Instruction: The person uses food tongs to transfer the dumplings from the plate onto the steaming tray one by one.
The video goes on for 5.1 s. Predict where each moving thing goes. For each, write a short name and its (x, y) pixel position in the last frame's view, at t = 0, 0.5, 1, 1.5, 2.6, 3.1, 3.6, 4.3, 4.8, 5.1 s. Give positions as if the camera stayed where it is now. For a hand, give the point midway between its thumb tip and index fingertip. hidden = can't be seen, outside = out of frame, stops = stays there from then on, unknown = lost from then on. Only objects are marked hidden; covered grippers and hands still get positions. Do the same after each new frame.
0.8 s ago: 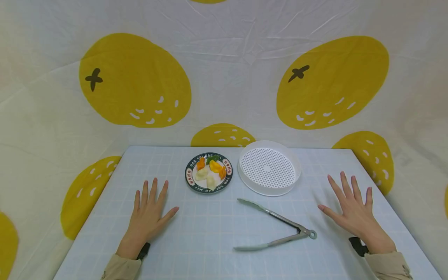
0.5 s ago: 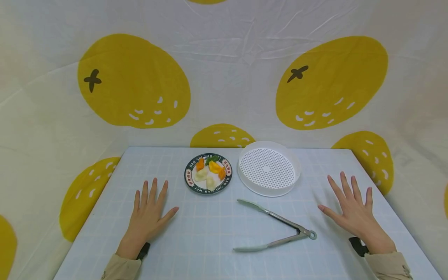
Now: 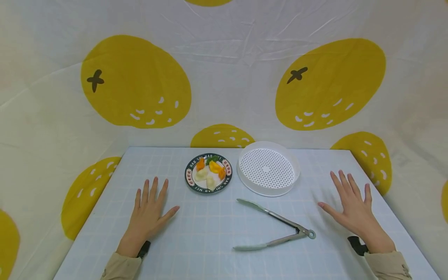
metal tongs with green tips: (275, 229) (275, 229) (275, 229) (275, 229) (274, 228) (274, 228) (272, 222) (266, 203) (256, 189) (254, 185)
right hand: (327, 190) (321, 184) (300, 193) (281, 208) (272, 227) (272, 230) (271, 224) (265, 205) (257, 193) (252, 190)

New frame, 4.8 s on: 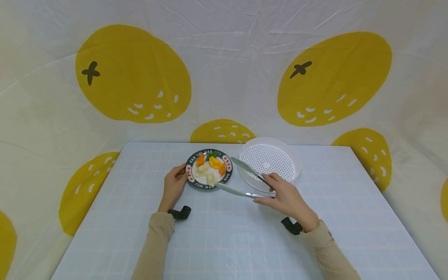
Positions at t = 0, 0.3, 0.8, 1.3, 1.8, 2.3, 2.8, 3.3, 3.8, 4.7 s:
metal tongs with green tips: (258, 187) (256, 182) (249, 180) (245, 184) (243, 185) (241, 184) (242, 183) (245, 177) (256, 164) (275, 160)
orange dumpling: (222, 169) (222, 169) (222, 169) (222, 169) (222, 169) (223, 168) (223, 165) (223, 157) (234, 143) (255, 141)
right hand: (258, 190) (253, 187) (248, 187) (243, 194) (241, 193) (240, 192) (241, 190) (244, 182) (255, 169) (274, 168)

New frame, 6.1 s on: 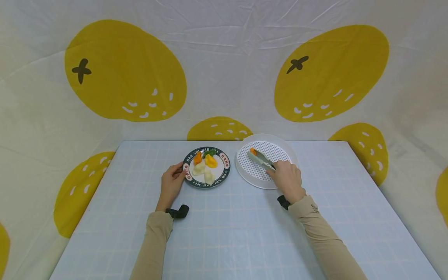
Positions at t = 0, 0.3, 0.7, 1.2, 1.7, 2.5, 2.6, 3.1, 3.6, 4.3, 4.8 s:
metal tongs with green tips: (271, 166) (271, 165) (272, 165) (272, 164) (268, 161) (247, 174) (246, 176) (240, 185) (236, 188) (232, 189) (229, 189)
right hand: (270, 173) (270, 172) (271, 171) (272, 170) (266, 168) (244, 181) (242, 184) (237, 195) (234, 197) (228, 197) (226, 197)

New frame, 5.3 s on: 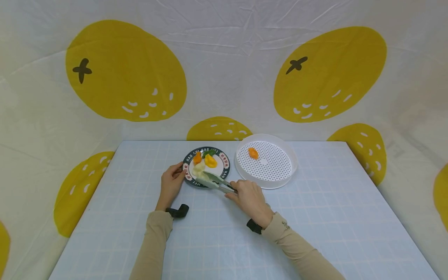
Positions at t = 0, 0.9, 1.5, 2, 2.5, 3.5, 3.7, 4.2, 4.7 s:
metal tongs with green tips: (230, 189) (238, 179) (255, 168) (269, 161) (281, 158) (286, 160) stops
white dumpling: (202, 176) (209, 161) (228, 147) (243, 139) (258, 137) (267, 147) stops
right hand: (227, 196) (235, 184) (251, 170) (266, 163) (280, 162) (286, 167) stops

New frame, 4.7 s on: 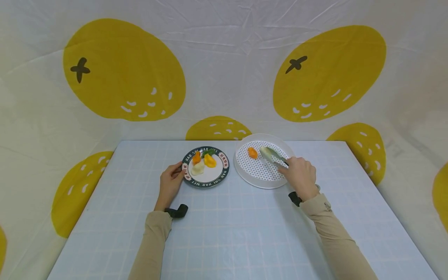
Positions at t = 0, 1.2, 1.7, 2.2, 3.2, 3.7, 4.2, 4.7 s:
metal tongs with green tips: (283, 163) (283, 159) (274, 155) (264, 159) (238, 170) (233, 172) stops
right hand: (284, 169) (283, 166) (274, 162) (262, 163) (238, 175) (232, 177) stops

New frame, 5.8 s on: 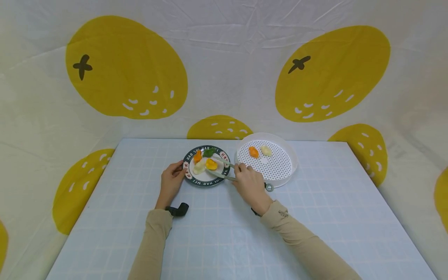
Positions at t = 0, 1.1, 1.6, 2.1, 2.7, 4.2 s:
metal tongs with green tips: (234, 173) (237, 173) (238, 173) (255, 168) (275, 167) (275, 170)
yellow dumpling: (211, 164) (212, 161) (210, 158) (224, 146) (244, 142) hidden
right hand: (233, 175) (234, 177) (235, 178) (252, 171) (275, 169) (274, 177)

